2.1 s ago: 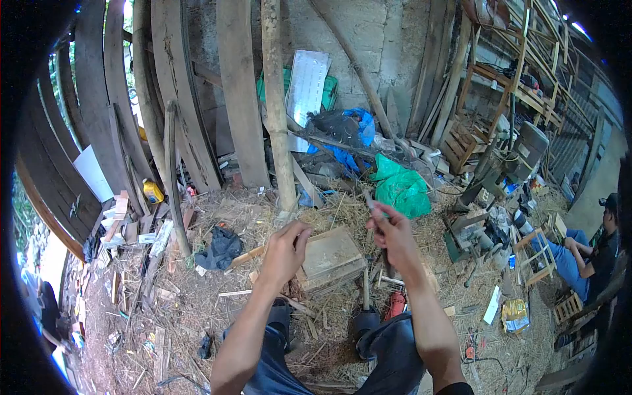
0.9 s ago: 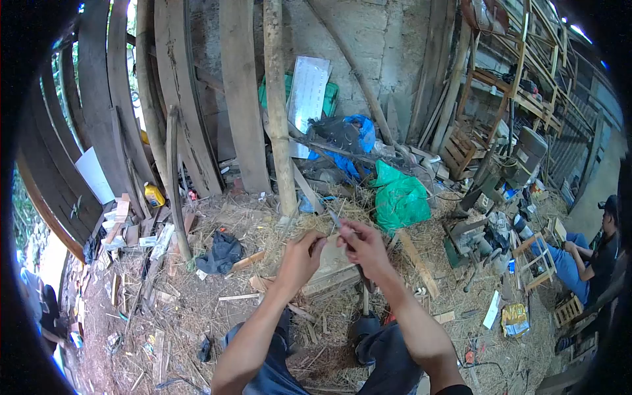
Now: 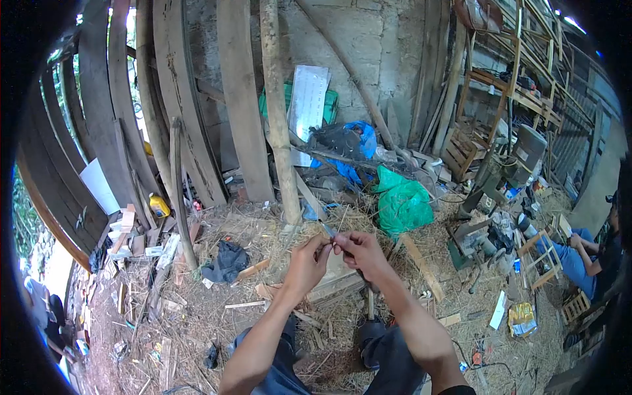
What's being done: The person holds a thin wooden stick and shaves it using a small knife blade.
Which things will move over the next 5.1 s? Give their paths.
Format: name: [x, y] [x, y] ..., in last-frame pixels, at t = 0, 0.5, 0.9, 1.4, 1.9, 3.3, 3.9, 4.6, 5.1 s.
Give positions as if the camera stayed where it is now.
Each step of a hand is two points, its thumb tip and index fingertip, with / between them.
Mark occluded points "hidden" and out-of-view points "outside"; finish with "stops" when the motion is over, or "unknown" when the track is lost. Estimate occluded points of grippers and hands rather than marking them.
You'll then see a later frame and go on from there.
small knife with dark handle: [350, 255] [401, 248] [348, 256] [371, 253] [357, 259] [393, 243] [359, 258] [385, 245] [405, 240]
thin wooden stick: [341, 240] [312, 242] [301, 220] [275, 226] [290, 228] [352, 242] [349, 245] [355, 242] [342, 235]
left hand: [331, 249]/[329, 246] [292, 239]/[291, 237] [312, 238]/[311, 236] [270, 224]/[271, 222] [280, 224]/[282, 221] [324, 255]/[322, 254] [332, 254]/[331, 253] [336, 261]/[333, 257] [314, 254]/[312, 251]
right hand: [340, 238]/[334, 242] [398, 222]/[394, 225] [333, 249]/[334, 247] [356, 255]/[359, 252] [344, 261]/[347, 256] [388, 221]/[382, 222] [349, 241]/[346, 246] [378, 227]/[375, 232] [398, 213]/[394, 214]

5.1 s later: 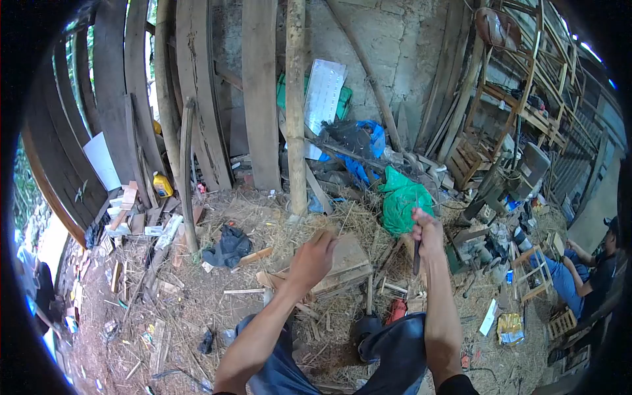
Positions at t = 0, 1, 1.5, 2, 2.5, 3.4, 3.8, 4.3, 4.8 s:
small knife with dark handle: [417, 237] [389, 247] [376, 250] [387, 244] [386, 247] [378, 245] [400, 235] [426, 255] [407, 275]
thin wooden stick: [363, 226] [367, 229] [362, 232] [362, 231] [358, 230] [363, 231] [369, 231] [373, 264] [383, 274]
left hand: [335, 242]/[332, 240] [349, 244]/[347, 240] [346, 241]/[345, 238] [337, 236]/[336, 234] [340, 237]/[337, 235] [345, 240]/[343, 237] [346, 241]/[344, 238] [334, 289]/[335, 285] [351, 298]/[350, 296]
right hand: [412, 212]/[408, 212] [380, 225]/[377, 228] [373, 226]/[367, 230] [387, 225]/[382, 223] [382, 223]/[375, 222] [375, 223]/[366, 223] [398, 220]/[392, 217] [419, 232]/[412, 234] [404, 252]/[394, 254]

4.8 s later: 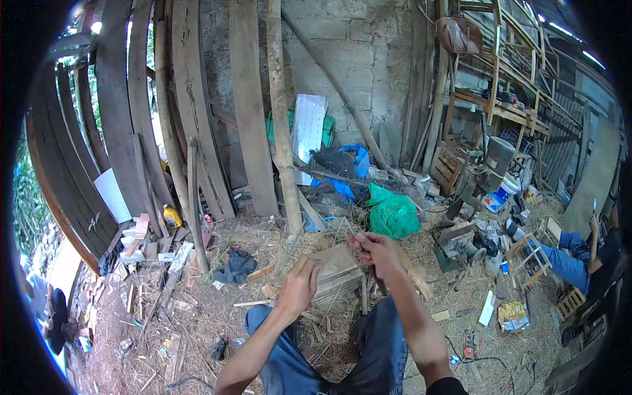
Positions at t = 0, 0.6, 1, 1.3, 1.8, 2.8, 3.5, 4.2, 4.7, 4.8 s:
small knife with dark handle: [364, 253] [357, 254] [361, 254] [383, 239] [367, 242] [378, 243] [363, 260] [372, 240] [345, 265] [346, 264]
thin wooden stick: [340, 249] [341, 246] [337, 244] [340, 243] [346, 242] [349, 235] [349, 248] [322, 228] [310, 210] [311, 213]
left hand: [319, 267]/[318, 266] [326, 257]/[324, 255] [316, 255]/[314, 253] [315, 259]/[313, 256] [325, 255]/[323, 253] [331, 248]/[328, 245] [336, 256]/[336, 252] [309, 236]/[310, 230] [331, 240]/[333, 237] [330, 240]/[333, 237]
right hand: [358, 236]/[352, 239] [349, 239]/[345, 242] [353, 235]/[347, 233] [379, 219]/[372, 217] [362, 223]/[356, 227] [375, 221]/[367, 220] [356, 239]/[349, 243] [356, 235]/[360, 227] [333, 246]/[338, 256] [335, 247]/[335, 257]

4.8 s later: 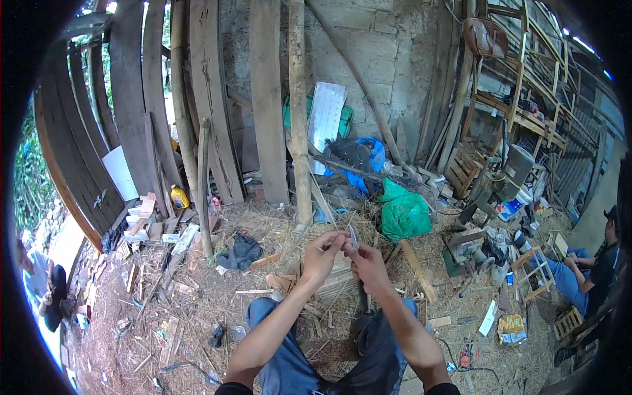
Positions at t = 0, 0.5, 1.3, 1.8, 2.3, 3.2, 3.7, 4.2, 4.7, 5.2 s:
small knife with dark handle: [358, 265] [370, 250] [402, 238] [398, 239] [390, 236] [366, 259] [366, 261] [387, 252] [407, 242] [397, 245]
thin wooden stick: [327, 207] [357, 243] [362, 244] [364, 243] [361, 243] [357, 252] [356, 249] [356, 246] [351, 248] [355, 245]
left hand: [344, 239]/[348, 235] [346, 251]/[345, 248] [338, 265]/[338, 261] [344, 260]/[343, 256] [343, 260]/[342, 257] [343, 256]/[345, 257] [338, 257]/[345, 253] [324, 262]/[333, 255] [312, 266]/[322, 260] [319, 260]/[327, 254]
right hand: [348, 246]/[347, 256] [362, 238]/[356, 238] [394, 218]/[387, 218] [393, 215]/[386, 214] [387, 215]/[381, 219] [357, 245]/[355, 248] [356, 246]/[353, 251] [380, 229]/[376, 231] [399, 220]/[395, 223] [393, 224]/[388, 226]

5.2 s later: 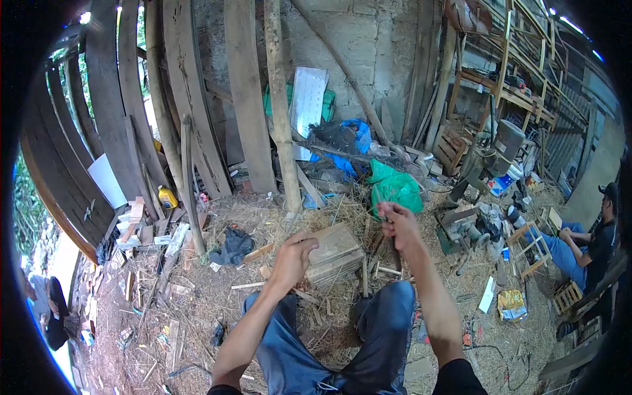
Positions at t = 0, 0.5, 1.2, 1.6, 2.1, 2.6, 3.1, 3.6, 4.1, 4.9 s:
small knife with dark handle: [389, 227] [384, 229] [408, 219] [359, 218] [355, 225] [341, 230] [345, 227] [354, 242] [357, 239] [386, 222]
thin wooden stick: [345, 230] [346, 229] [305, 222] [332, 222] [336, 214] [333, 223] [336, 219] [335, 234] [334, 241] [338, 239]
left hand: [309, 249]/[317, 242] [311, 250]/[319, 245] [283, 246]/[284, 242] [315, 232]/[315, 229] [323, 221]/[326, 222] [323, 226]/[326, 226] [324, 228]/[329, 223] [320, 248]/[325, 245] [312, 258]/[318, 254] [306, 261]/[312, 258]
right hand: [384, 206]/[378, 208] [378, 209]/[373, 211] [405, 193]/[401, 196] [350, 206]/[345, 208] [351, 207]/[348, 205] [333, 220]/[328, 216] [338, 217]/[335, 221] [341, 228]/[337, 232] [344, 224]/[342, 228] [380, 201]/[374, 206]

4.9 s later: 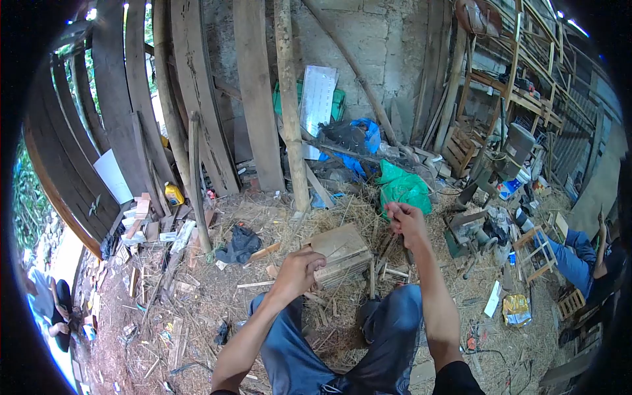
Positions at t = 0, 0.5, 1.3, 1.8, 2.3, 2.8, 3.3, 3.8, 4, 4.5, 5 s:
small knife with dark handle: [399, 225] [416, 219] [361, 229] [390, 232] [375, 229] [372, 229] [382, 230] [386, 231] [376, 230] [373, 232] [380, 227]
thin wooden stick: [351, 242] [332, 243] [310, 211] [362, 225] [355, 221] [360, 224] [361, 225] [362, 225] [362, 226] [358, 230] [358, 224]
left hand: [316, 263]/[323, 261] [300, 260]/[307, 256] [330, 221]/[331, 220] [345, 234]/[347, 233] [338, 228]/[340, 225] [347, 233]/[350, 233] [339, 235]/[344, 238] [341, 236]/[345, 240] [351, 234]/[354, 237] [347, 238]/[349, 238] [341, 233]/[343, 236]
right hand: [393, 203]/[386, 208] [410, 199]/[405, 203] [345, 222]/[344, 226] [374, 218]/[374, 221] [373, 211]/[366, 209] [364, 213]/[361, 222] [378, 211]/[371, 213] [382, 209]/[375, 207] [368, 214]/[361, 215] [365, 217]/[359, 222] [375, 209]/[368, 212]

